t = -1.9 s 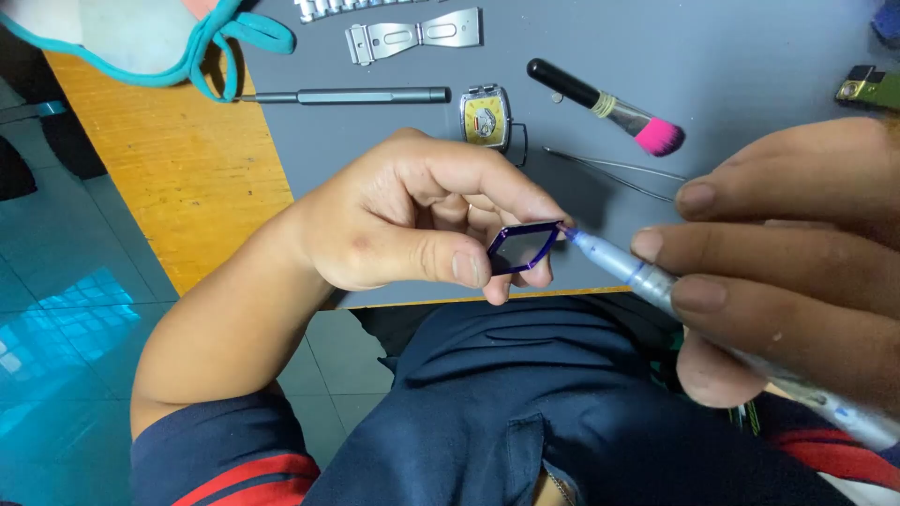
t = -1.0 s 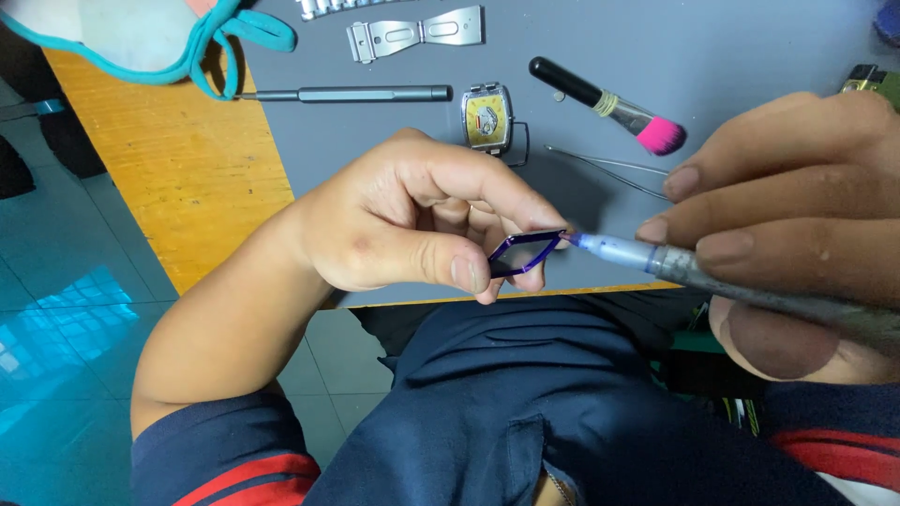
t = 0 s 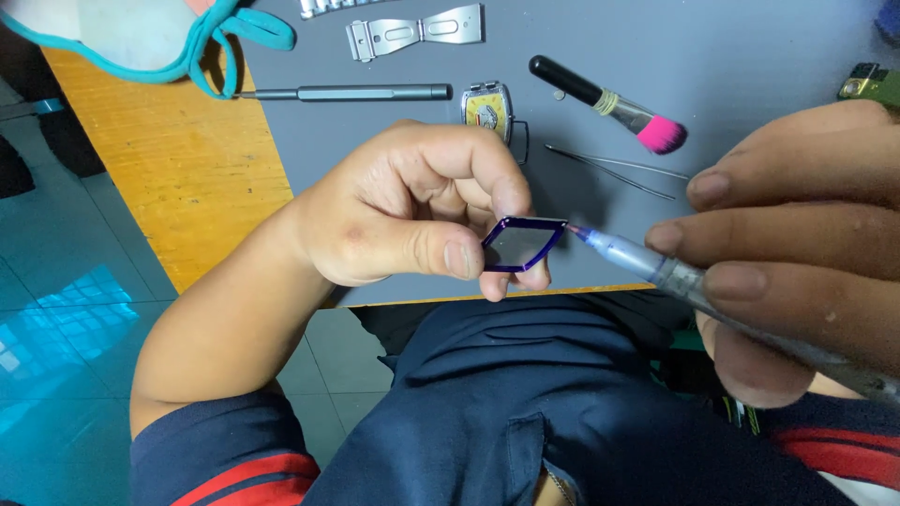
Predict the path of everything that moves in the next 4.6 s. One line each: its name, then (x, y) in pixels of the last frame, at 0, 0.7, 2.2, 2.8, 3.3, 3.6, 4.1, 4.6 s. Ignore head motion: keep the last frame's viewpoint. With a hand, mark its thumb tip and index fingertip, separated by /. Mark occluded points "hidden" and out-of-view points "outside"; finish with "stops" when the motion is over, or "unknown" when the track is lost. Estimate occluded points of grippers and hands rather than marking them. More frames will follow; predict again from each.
purple-edged rectangular watch crystal: (519, 245) (523, 241) (525, 239) (531, 242) (533, 243) (532, 235) (521, 186) (520, 191)
blue and silver marker pen: (752, 319) (749, 322) (750, 317) (745, 318) (763, 271) (759, 283) (709, 321) (702, 318)
left hand: (473, 265)/(512, 231) (477, 261)/(516, 226) (473, 252)/(517, 225) (486, 256)/(522, 231) (492, 261)/(526, 239) (485, 252)/(526, 226) (473, 202)/(534, 155) (475, 207)/(536, 160)
right hand: (717, 392)/(751, 299) (708, 404)/(730, 296) (710, 383)/(734, 304) (698, 381)/(716, 292) (808, 351)/(749, 240) (759, 355)/(753, 251) (672, 376)/(658, 278) (665, 367)/(642, 273)

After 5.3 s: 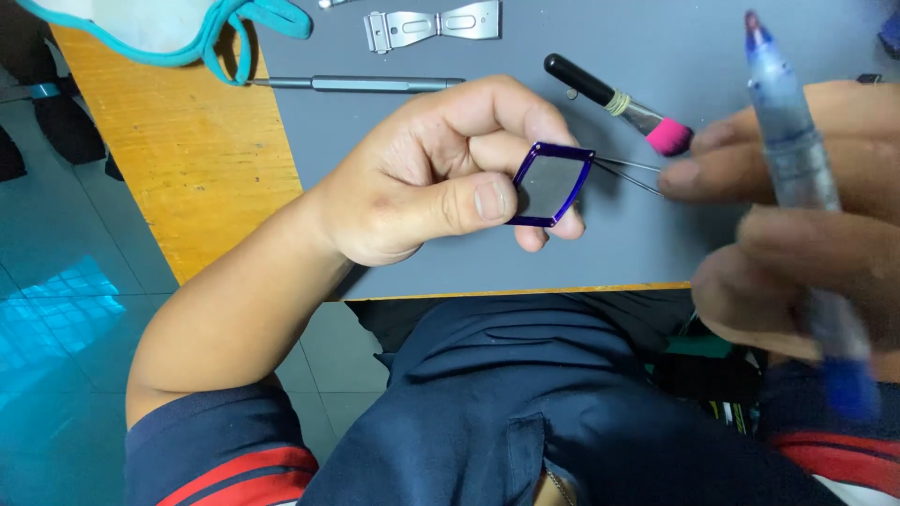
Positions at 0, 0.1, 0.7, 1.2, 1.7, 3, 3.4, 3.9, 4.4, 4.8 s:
purple-edged rectangular watch crystal: (550, 184) (561, 184) (576, 217) (605, 186) (599, 185) (550, 204) (552, 203) (559, 209) stops
blue and silver marker pen: (802, 204) (765, 160) (654, 196) (691, 173) (684, 171) (759, 294) (762, 284) (736, 312) (736, 329) (768, 277)
left hand: (507, 201)/(564, 159) (524, 217)/(571, 148) (542, 249)/(600, 162) (574, 251)/(588, 111) (577, 240)/(593, 127) (520, 255)/(561, 157) (523, 251)/(563, 153) (531, 255)/(572, 161) stops
right hand: (705, 259)/(742, 226) (622, 276)/(715, 186) (560, 245)/(614, 218) (577, 224)/(650, 180) (565, 239)/(651, 176) (683, 298)/(672, 242) (691, 284)/(691, 213) (657, 329)/(663, 254) (644, 342)/(648, 269) (685, 278)/(688, 210)

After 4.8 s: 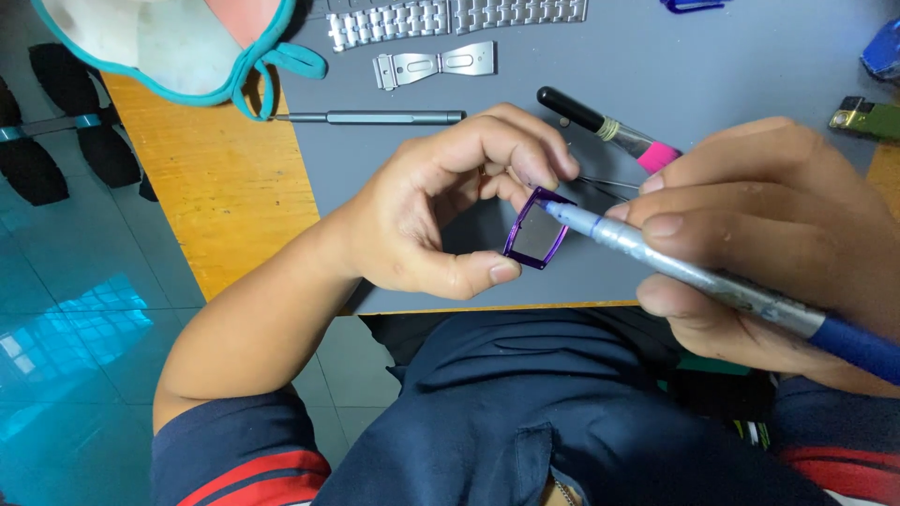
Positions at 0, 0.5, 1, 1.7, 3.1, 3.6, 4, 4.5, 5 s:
blue and silver marker pen: (724, 285) (708, 324) (731, 310) (725, 305) (725, 315) (732, 281) (726, 291) (730, 281) (716, 296)
left hand: (514, 271)/(547, 184) (517, 273)/(552, 191) (531, 277)/(549, 198) (534, 276)/(551, 197) (533, 270)/(546, 184) (533, 264)/(543, 183) (529, 261)/(539, 179) (532, 261)/(541, 177) (537, 270)/(549, 185)
right hand: (656, 288)/(650, 226) (643, 338)/(627, 275) (664, 325)/(646, 272) (654, 324)/(640, 272) (641, 319)/(637, 263) (656, 288)/(661, 220) (651, 294)/(653, 236) (656, 282)/(656, 223) (640, 306)/(646, 235)

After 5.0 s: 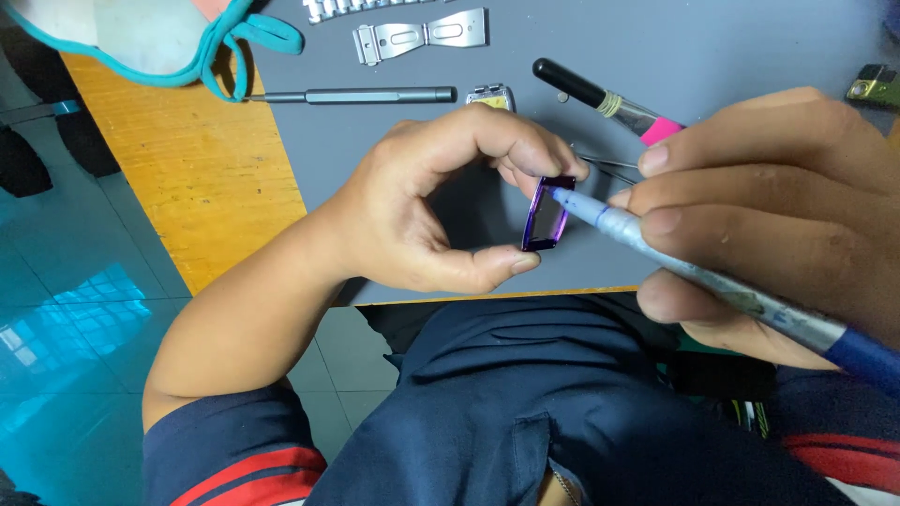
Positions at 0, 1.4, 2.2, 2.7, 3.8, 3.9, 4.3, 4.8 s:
blue and silver marker pen: (731, 290) (758, 261) (716, 331) (754, 271) (743, 309) (748, 281) (737, 293) (738, 314)
right hand: (646, 299)/(655, 222) (672, 269)/(672, 198) (639, 333)/(637, 259) (671, 282)/(661, 211) (648, 307)/(655, 247) (660, 288)/(669, 218) (657, 313)/(657, 230) (648, 319)/(651, 255)

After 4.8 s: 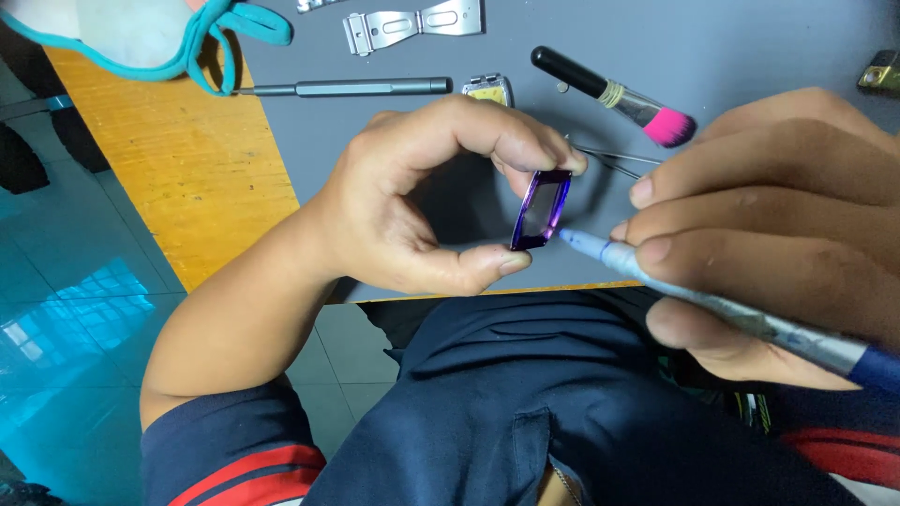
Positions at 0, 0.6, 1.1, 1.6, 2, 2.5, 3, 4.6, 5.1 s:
blue and silver marker pen: (745, 316) (736, 320) (753, 292) (739, 294) (736, 324) (758, 269) (729, 318) hidden (755, 266)
right hand: (650, 320)/(654, 255) (651, 333)/(649, 261) (661, 295)/(662, 234) (677, 287)/(670, 221) (673, 297)/(665, 239) (687, 280)/(670, 221) (668, 322)/(655, 240) unknown

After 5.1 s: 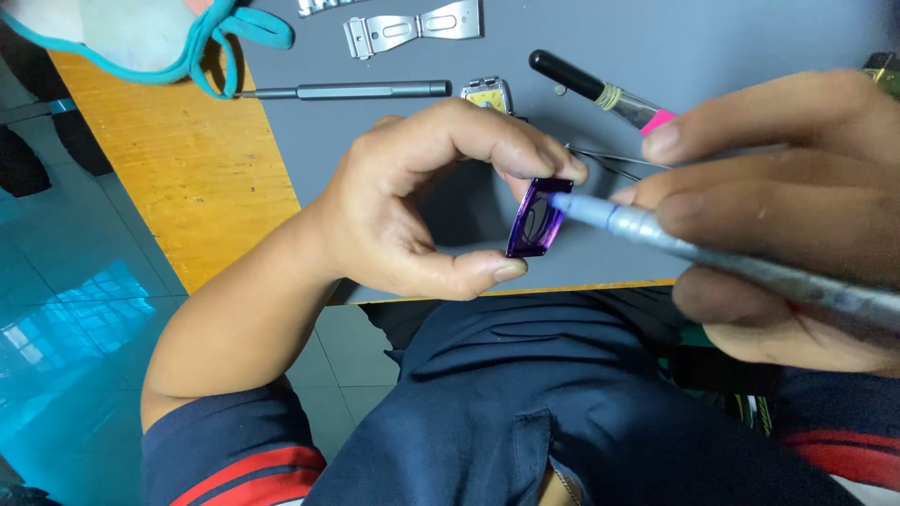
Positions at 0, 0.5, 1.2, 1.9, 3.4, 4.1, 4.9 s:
blue and silver marker pen: (745, 266) (745, 294) (755, 266) (735, 316) (742, 284) (745, 305) (752, 268)
right hand: (668, 265)/(655, 222) (667, 312)/(660, 244) (685, 260)/(671, 205) (689, 293)/(677, 229) (694, 318)/(678, 234) (690, 333)/(672, 252) (695, 297)/(674, 216)

